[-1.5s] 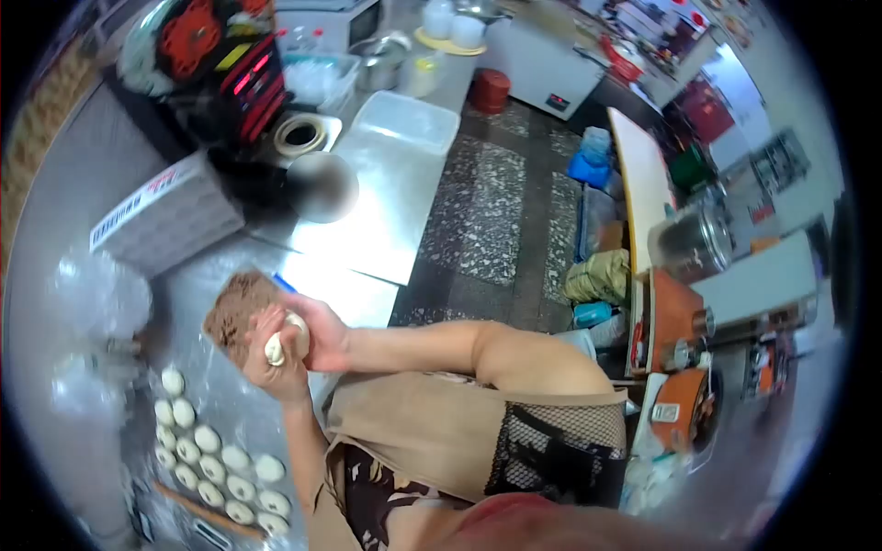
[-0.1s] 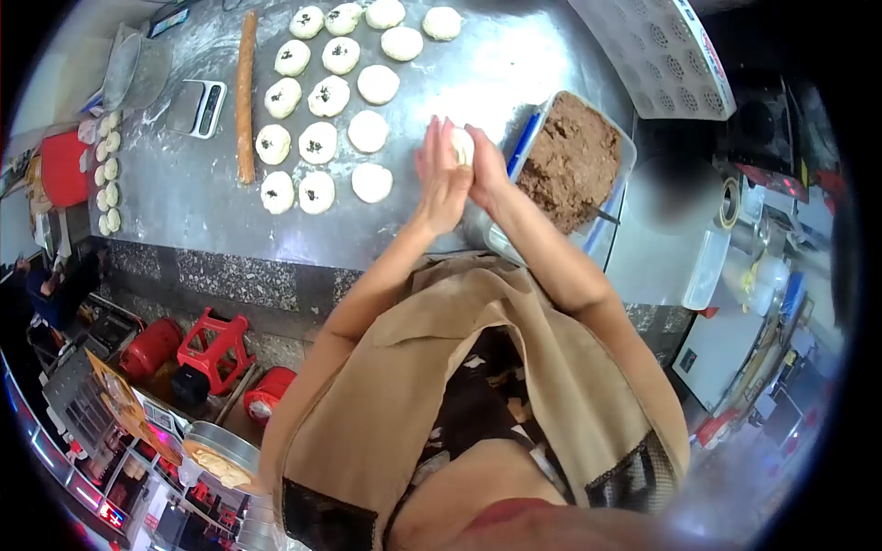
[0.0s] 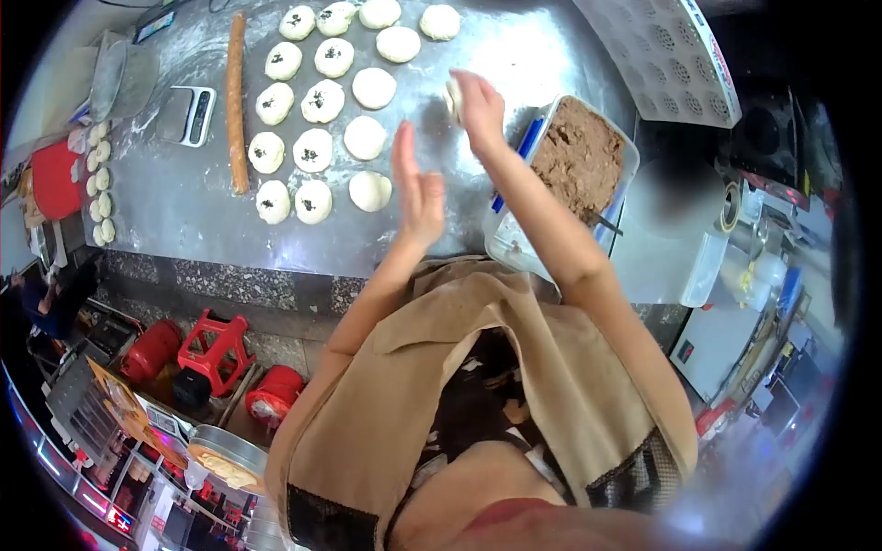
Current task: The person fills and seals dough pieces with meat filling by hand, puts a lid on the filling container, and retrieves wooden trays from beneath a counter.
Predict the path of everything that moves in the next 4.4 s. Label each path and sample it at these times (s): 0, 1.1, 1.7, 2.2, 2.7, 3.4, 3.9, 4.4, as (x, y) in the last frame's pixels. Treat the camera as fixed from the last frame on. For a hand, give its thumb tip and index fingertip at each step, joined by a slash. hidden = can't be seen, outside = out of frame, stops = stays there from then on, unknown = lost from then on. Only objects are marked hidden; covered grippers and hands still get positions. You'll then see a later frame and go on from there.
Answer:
white filled dough bun: (453, 99) (443, 72) stops
plastic filling container with blue clips: (568, 179) (567, 200) (573, 199) (578, 214) (612, 259) (644, 266) stops
translucent plastic lid: (703, 269) (703, 269) (703, 269) (703, 269) (703, 269) (697, 274) (677, 315) (654, 273)
metal filling spatula: (604, 222) (596, 238) (585, 214) (586, 219) (623, 263) (662, 275) hidden hidden
left hand: (434, 175)/(407, 127) (535, 198)/(525, 178) (526, 193)/(516, 183) (522, 184)/(525, 180) (596, 239)/(598, 227) (688, 289)/(678, 278) (656, 346)/(658, 330) (626, 303)/(617, 283)
right hand: (462, 77)/(453, 73) (606, 241)/(609, 236) (632, 227)/(644, 218) (629, 235)/(612, 235) (650, 267)/(637, 269) (703, 287)/(705, 288) (677, 331)/(674, 329) (669, 293)/(669, 287)

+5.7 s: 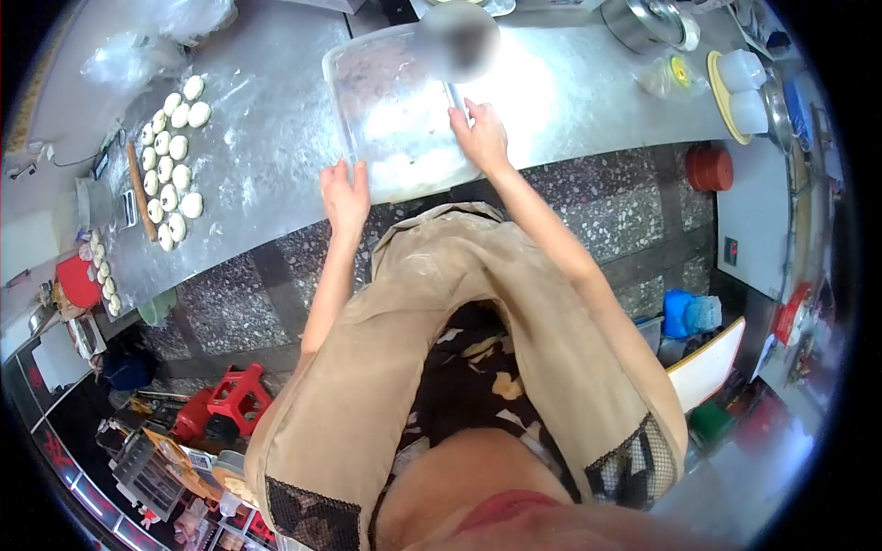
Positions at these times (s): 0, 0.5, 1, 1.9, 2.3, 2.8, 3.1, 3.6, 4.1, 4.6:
plastic filling container with blue clips: (407, 117) (401, 117) (400, 117) (503, 154) (679, 249) (730, 227) (730, 197) (725, 196) (729, 216) (733, 295)
translucent plastic lid: (405, 110) (402, 112) (402, 113) (500, 150) (675, 244) (727, 225) (726, 195) (720, 194) (727, 215) (736, 294)
left hand: (363, 166)/(342, 159) (357, 130)/(366, 135) (360, 135)/(357, 140) (437, 93)/(415, 101) (662, 167)/(644, 178) (735, 174)/(727, 154) (725, 147)/(710, 143) (717, 143)/(704, 134) (726, 168)/(715, 157) (741, 262)/(738, 244)
right hand: (452, 108)/(463, 101) (452, 102)/(449, 110) (448, 111)/(460, 111) (567, 177)/(564, 183) (701, 289)/(693, 286) (736, 261)/(730, 263) (743, 227)/(738, 234) (739, 225)/(735, 225) (733, 247)/(729, 250) (727, 328)/(721, 328)

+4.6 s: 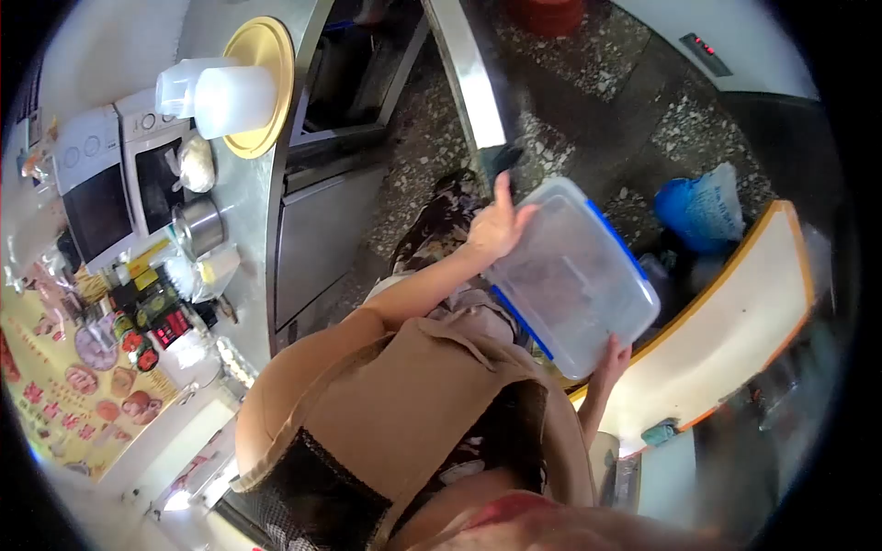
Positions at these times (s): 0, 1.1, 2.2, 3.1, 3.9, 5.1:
small digital kitchen scale: (245, 383) (245, 383) (245, 383) (245, 383) (245, 383) (256, 368)
left hand: (531, 207)/(497, 175) (296, 113)/(299, 125) (449, 382)/(453, 385) (283, 411)/(282, 412) (285, 440)/(286, 440) (255, 401)/(253, 397)
right hand: (613, 336)/(617, 329) (364, 104)/(375, 98) (424, 99)/(470, 91) (263, 416)/(268, 411) (261, 419)/(252, 414) (251, 373)/(241, 367)

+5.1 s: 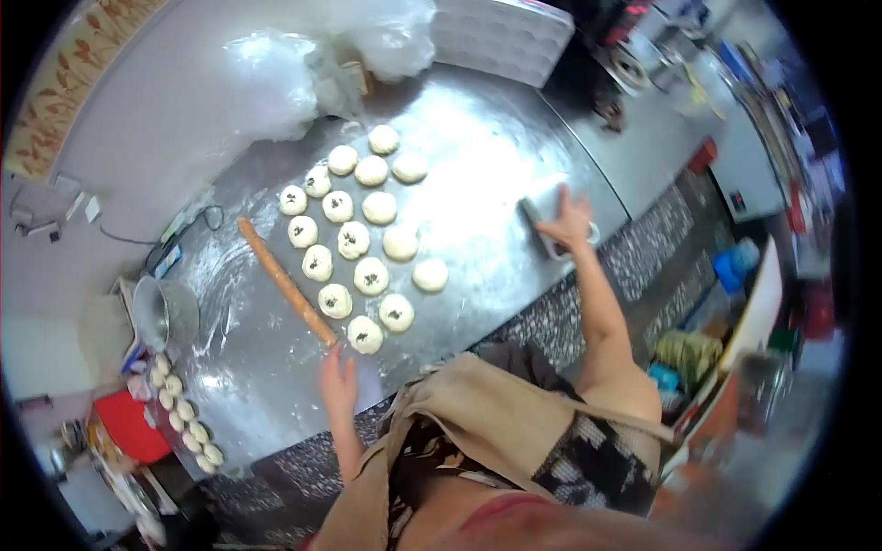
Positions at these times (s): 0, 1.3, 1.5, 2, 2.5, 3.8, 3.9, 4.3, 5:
left hand: (351, 359)/(338, 345) outside outside outside outside outside outside outside (193, 550)/outside
right hand: (538, 226)/(567, 187) (303, 539)/(306, 534) (245, 516)/(250, 514) outside outside outside outside outside (165, 546)/(165, 544)

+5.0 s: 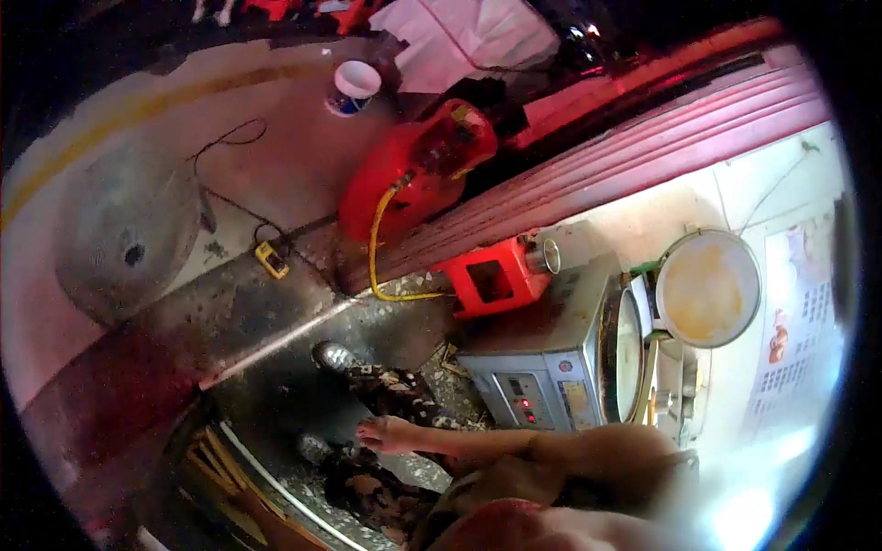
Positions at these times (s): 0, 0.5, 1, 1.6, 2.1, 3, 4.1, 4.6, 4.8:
left hand: (268, 473)/(258, 476) (283, 404)/(267, 399) (282, 241)/(277, 230) (464, 18)/(461, 48) outside outside outside outside outside
right hand: (359, 444)/(357, 434) (390, 362)/(382, 351) (385, 239)/(378, 232) outside outside outside/(561, 4) outside outside outside

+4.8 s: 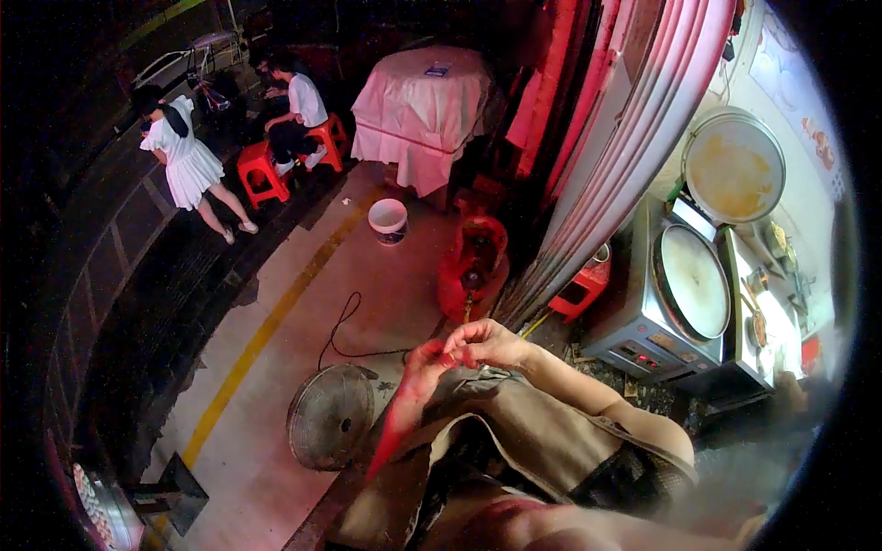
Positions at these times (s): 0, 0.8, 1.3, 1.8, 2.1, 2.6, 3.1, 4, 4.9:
rectangular wooden tray: hidden hidden hidden hidden hidden hidden hidden (486, 517) (549, 412)
left hand: (450, 355)/(454, 349) (454, 349)/(450, 350) (435, 333)/(434, 330) (432, 335)/(427, 328) (434, 331)/(429, 320) (481, 363)/(477, 352) (544, 491)/(542, 485) (521, 533)/(520, 530) (502, 535)/(505, 532)
right hand: (457, 353)/(447, 351) (459, 351)/(451, 350) (459, 328)/(461, 329) (441, 316)/(434, 326) (450, 315)/(436, 326) (495, 321)/(476, 357) (531, 481)/(547, 483) (506, 507)/(506, 504) (587, 405)/(584, 392)

